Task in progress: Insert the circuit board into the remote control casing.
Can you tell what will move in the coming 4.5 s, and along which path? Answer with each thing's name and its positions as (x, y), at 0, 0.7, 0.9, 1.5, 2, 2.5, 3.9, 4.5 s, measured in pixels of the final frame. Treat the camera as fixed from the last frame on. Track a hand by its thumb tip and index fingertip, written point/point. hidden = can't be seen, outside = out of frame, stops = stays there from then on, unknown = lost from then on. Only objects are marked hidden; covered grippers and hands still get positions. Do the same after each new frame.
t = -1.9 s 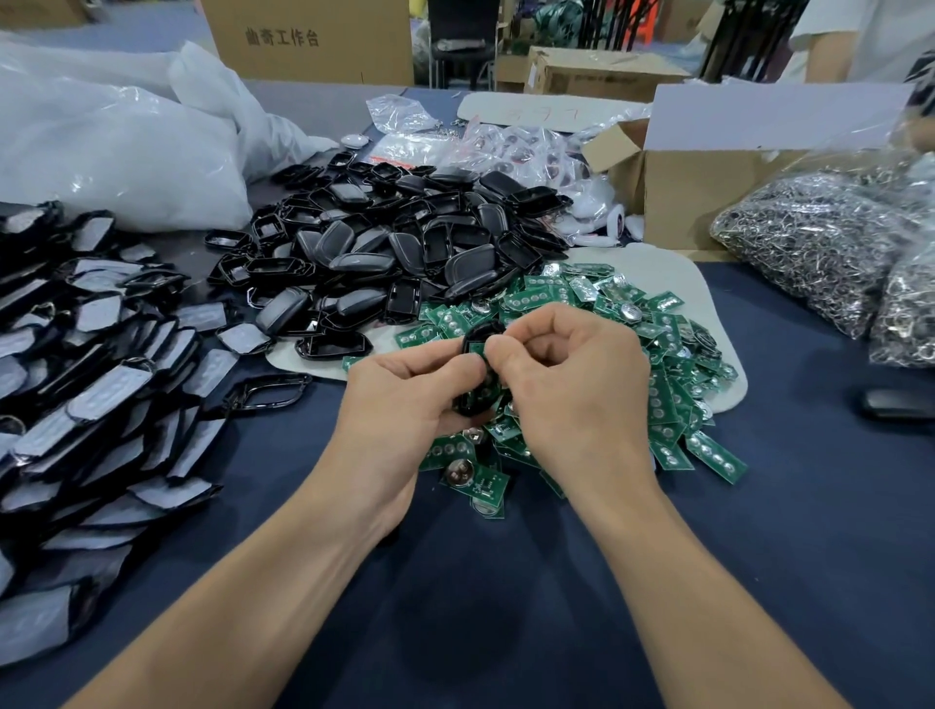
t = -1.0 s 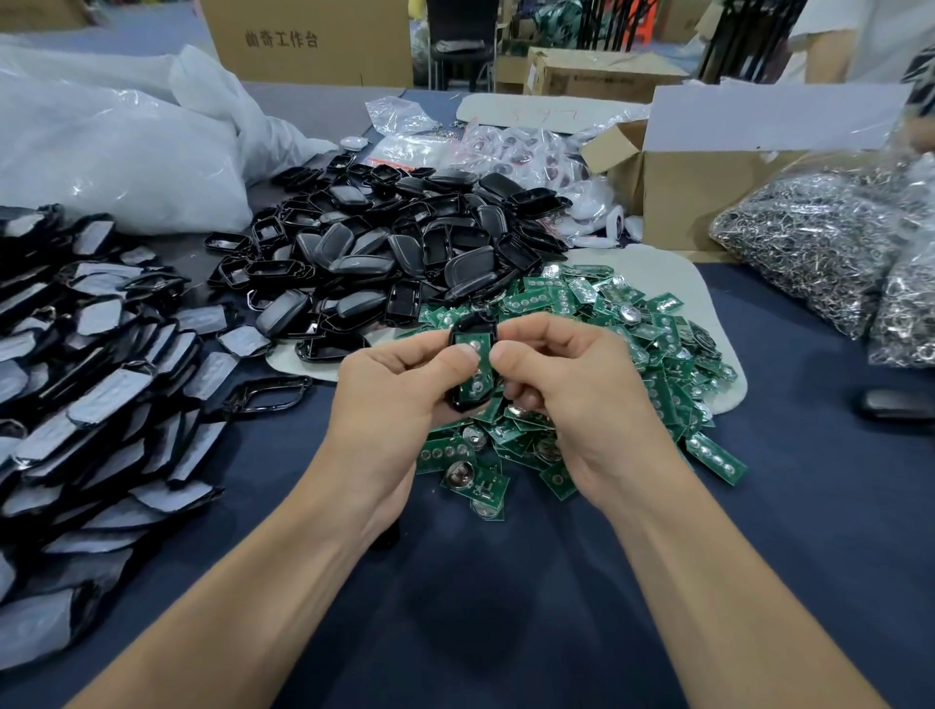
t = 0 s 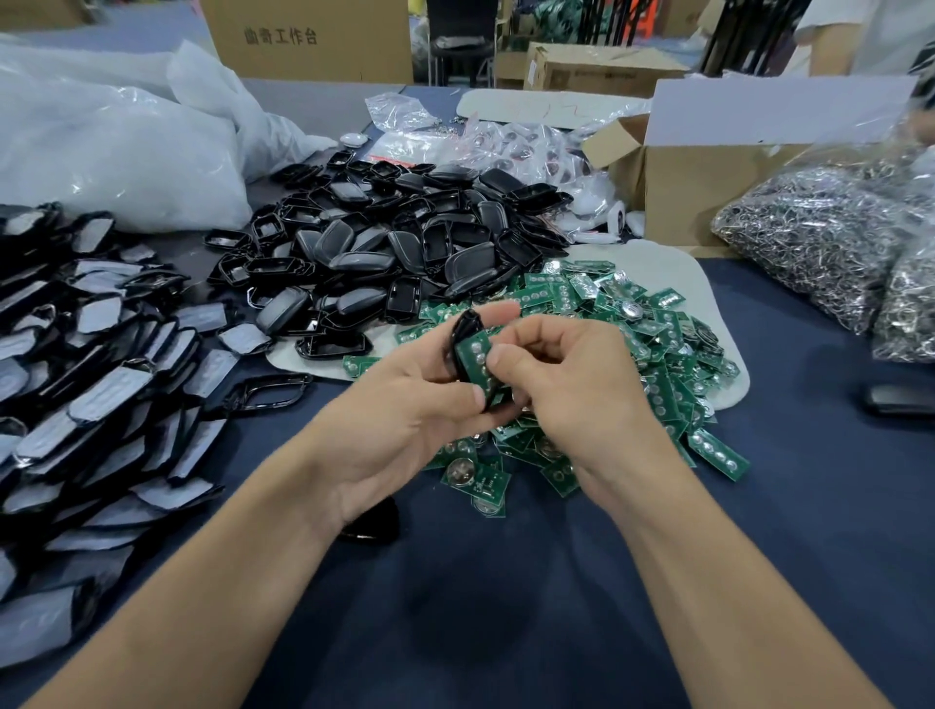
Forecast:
green circuit board: (479, 364) (480, 368) (478, 364) (478, 374) (459, 351) (475, 371) (491, 353) (484, 354)
black remote casing base: (473, 358) (473, 362) (471, 359) (473, 368) (448, 345) (465, 359) (476, 352) (477, 352)
left hand: (490, 407)/(518, 318) (490, 402)/(503, 340) (483, 403)/(499, 340) (484, 414)/(501, 347) (467, 395)/(475, 330) (478, 406)/(498, 346) (462, 359)/(479, 321) (469, 366)/(482, 329)
right hand: (490, 359)/(490, 369) (488, 356)/(492, 366) (487, 352)/(488, 363) (488, 375)/(498, 379) (478, 369)/(477, 367) (485, 386)/(499, 380) (503, 340)/(499, 320) (496, 339)/(503, 327)

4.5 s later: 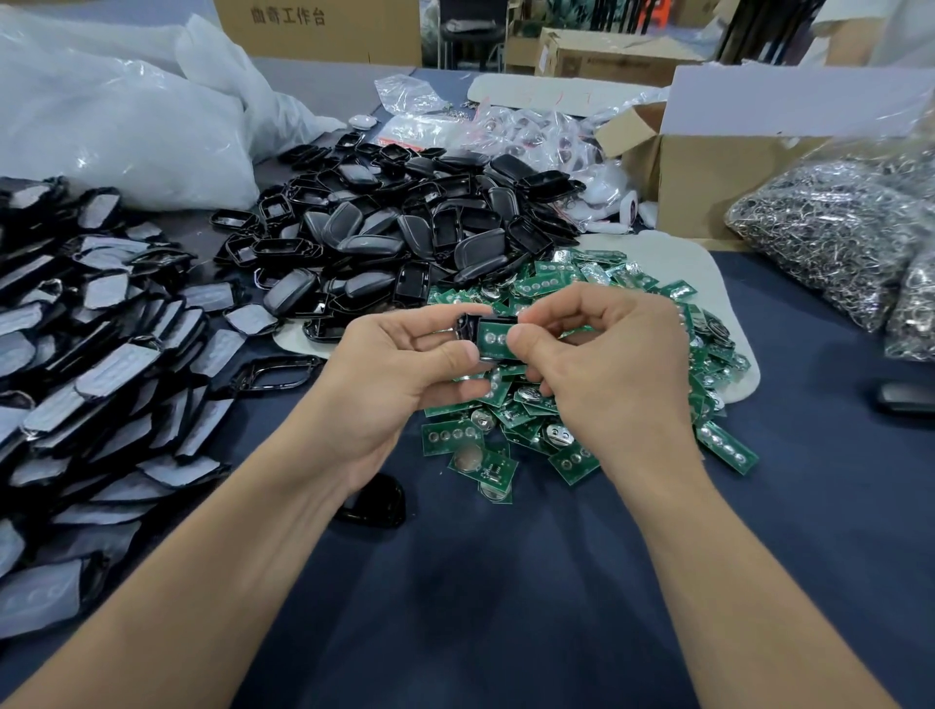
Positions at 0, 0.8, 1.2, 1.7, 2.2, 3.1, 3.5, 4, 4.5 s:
green circuit board: (497, 341) (482, 347) (486, 333) (491, 349) (351, 265) (245, 273) (196, 261) (160, 263) (190, 267)
black remote casing base: (489, 338) (483, 343) (482, 328) (485, 344) (347, 280) (249, 282) (186, 257) (155, 265) (187, 266)
black remote button cover with grey lining: (253, 319) (253, 319) (253, 319) (253, 319) (253, 319) (253, 319) (253, 319) (253, 319) (273, 296)
left hand: (481, 352)/(494, 315) (473, 347)/(483, 325) (466, 335)/(478, 316) (477, 351)/(477, 332) (350, 279)/(355, 279) (235, 271)/(229, 268) (181, 252)/(161, 250) (153, 264)/(136, 265) (179, 256)/(165, 257)
right hand: (509, 325)/(517, 313) (493, 328)/(518, 340) (503, 346)/(498, 314) (506, 350)/(509, 331) (451, 356)/(429, 348) (359, 361)/(341, 356) (325, 299)/(271, 271) (255, 324)/(237, 314) (313, 277)/(271, 279)

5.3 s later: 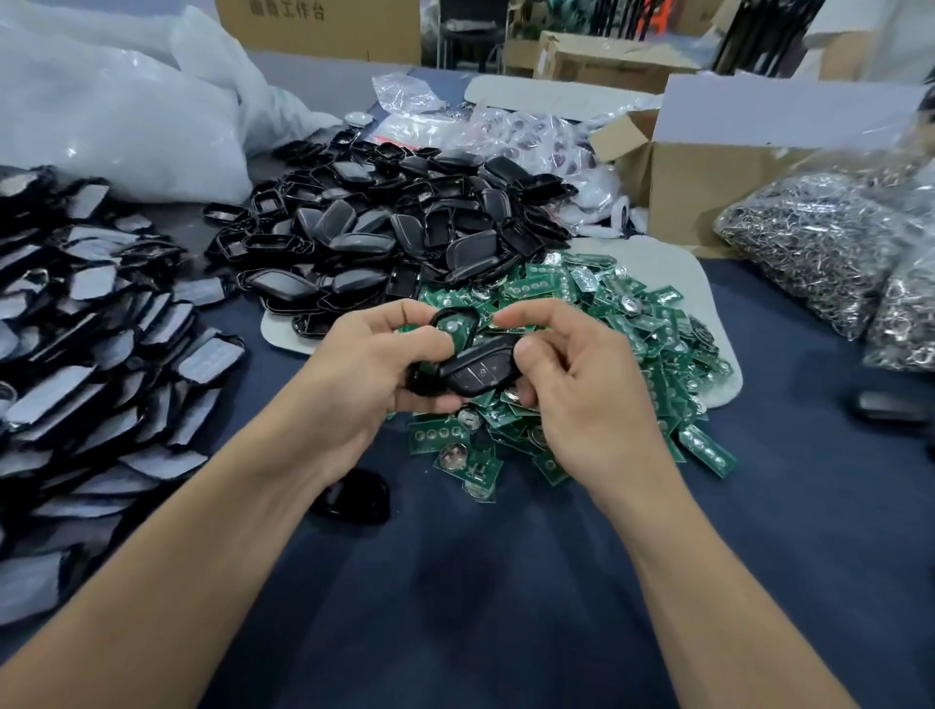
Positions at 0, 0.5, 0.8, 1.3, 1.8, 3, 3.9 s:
green circuit board: (443, 336) (441, 339) (439, 348) (424, 341) (428, 343) (444, 330) (453, 330)
black remote casing base: (440, 351) (436, 345) (437, 350) (420, 353) (427, 348) (443, 334) (452, 334)
black remote button cover with grey lining: (484, 365) (501, 348) (495, 360) (480, 369) (493, 348) (497, 342) (501, 339)
left hand: (452, 347)/(452, 336) (447, 340)/(463, 341) (450, 344)/(471, 342) (448, 357)/(457, 329) (425, 327)/(462, 327) (446, 340)/(468, 305) (446, 338)/(465, 316)
right hand: (528, 344)/(495, 327) (544, 341)/(540, 324) (536, 356)/(523, 350) (503, 404)/(464, 343) (489, 387)/(483, 334) (492, 358)/(487, 324) (505, 362)/(493, 320)

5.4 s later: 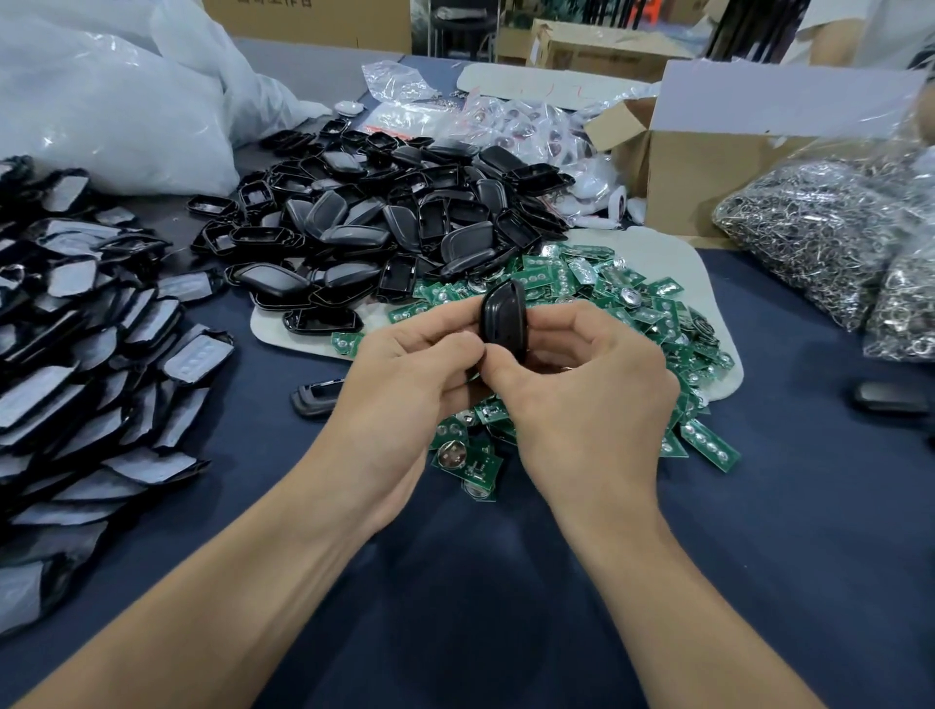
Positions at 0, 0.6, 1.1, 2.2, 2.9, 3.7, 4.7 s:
black remote casing base: (498, 329) (492, 348) (490, 341) (496, 328) (491, 337) (504, 339) (501, 343)
black remote button cover with grey lining: (505, 325) (495, 344) (490, 335) (498, 324) (491, 333) (505, 335) (501, 339)
left hand: (476, 349)/(508, 313) (480, 348)/(503, 320) (482, 341)/(496, 311) (476, 318)/(476, 279) (458, 309)/(473, 303) (484, 341)/(491, 279) (471, 321)/(477, 293)
right hand: (482, 344)/(507, 322) (503, 381)/(497, 309) (523, 332)/(518, 312) (517, 343)/(513, 327) (512, 347)/(515, 330) (522, 346)/(513, 330) (520, 342)/(522, 325)

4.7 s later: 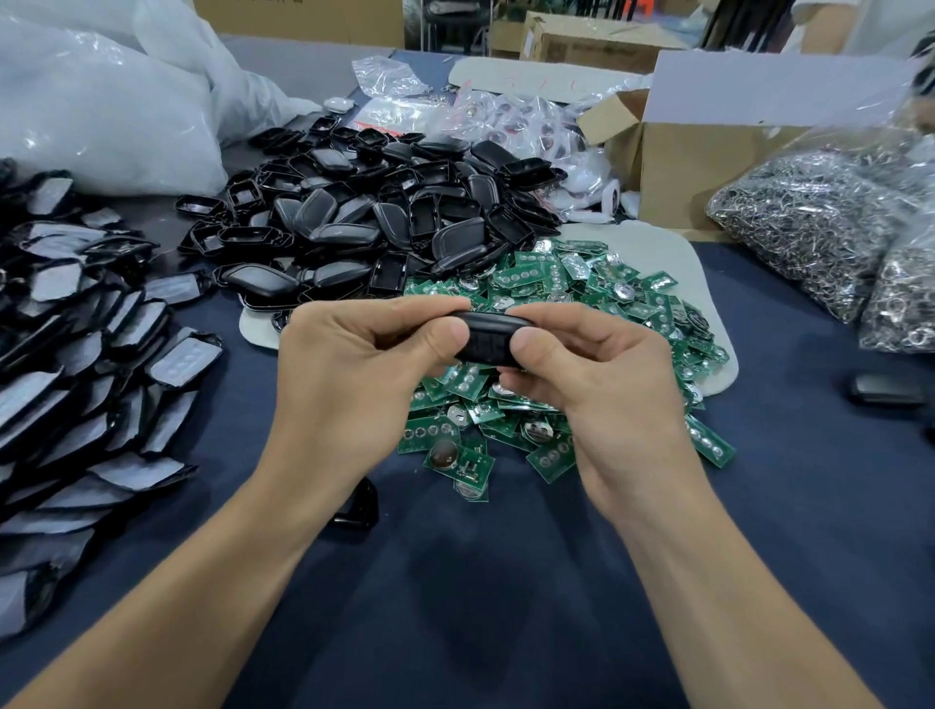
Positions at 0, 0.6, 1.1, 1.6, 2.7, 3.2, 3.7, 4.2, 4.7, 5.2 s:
black remote casing base: (489, 342) (491, 343) (489, 344) (488, 338) (494, 356) (490, 355) (488, 342) (494, 356) (489, 366) (493, 368)
black remote button cover with grey lining: (489, 338) (492, 338) (489, 338) (488, 332) (494, 352) (490, 351) (488, 337) (494, 352) (489, 362) (493, 364)
left hand: (459, 320)/(464, 291) (468, 334)/(464, 292) (488, 366)/(482, 292) (475, 366)/(474, 306) (452, 332)/(477, 322) (449, 332)/(473, 321) (470, 347)/(476, 290) (466, 339)/(480, 309) (455, 355)/(475, 328) (457, 363)/(477, 344)
right hand: (510, 340)/(510, 324) (515, 332)/(506, 310) (513, 341)/(503, 319) (489, 381)/(492, 314) (497, 381)/(486, 312) (495, 383)/(484, 316) (488, 383)/(495, 317) (489, 388)/(496, 321) (488, 371)/(481, 337) (497, 366)/(492, 334)

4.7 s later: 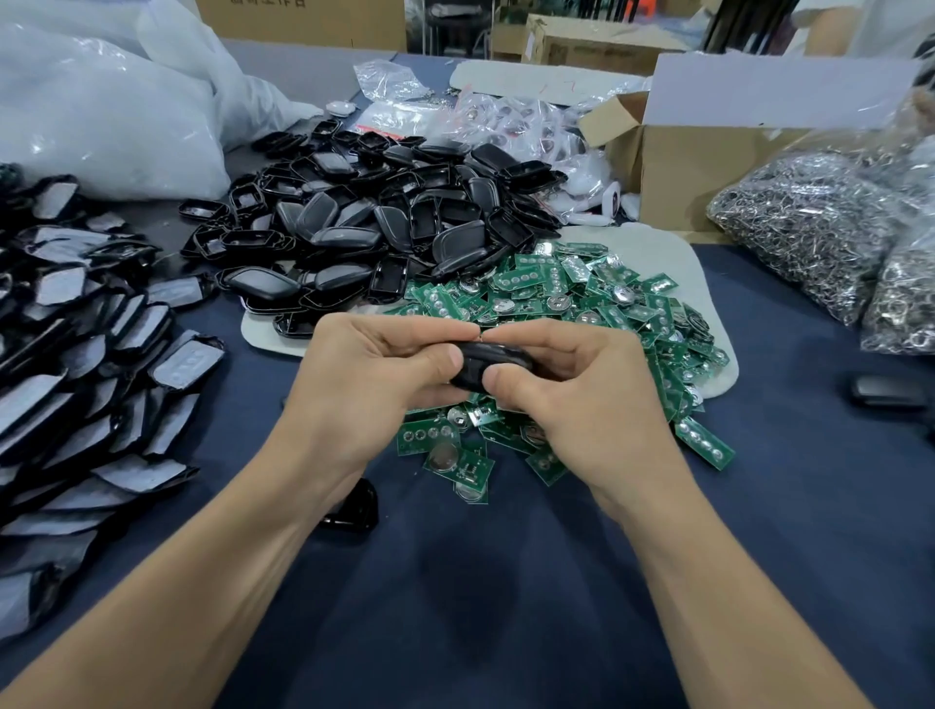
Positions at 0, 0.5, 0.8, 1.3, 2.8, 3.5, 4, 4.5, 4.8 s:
black remote casing base: (489, 368) (493, 370) (500, 378) (492, 361) (483, 362) (480, 350) (480, 349) (509, 341) (510, 337)
black remote button cover with grey lining: (489, 364) (493, 366) (500, 374) (492, 355) (483, 356) (480, 344) (480, 344) (509, 335) (510, 333)
left hand: (455, 357)/(475, 330) (457, 365)/(477, 346) (466, 378)/(486, 355) (454, 363)/(472, 326) (494, 357)/(511, 321) (494, 348)/(497, 321) (491, 353)/(492, 324) (473, 355)/(478, 310) (473, 359)/(486, 324)
right hand: (488, 373)/(481, 340) (497, 368)/(492, 337) (501, 370)/(493, 339) (506, 367)/(503, 325) (495, 374)/(496, 345) (482, 366)/(483, 333) (480, 373)/(481, 339) (509, 357)/(521, 313) (513, 354)/(529, 305)

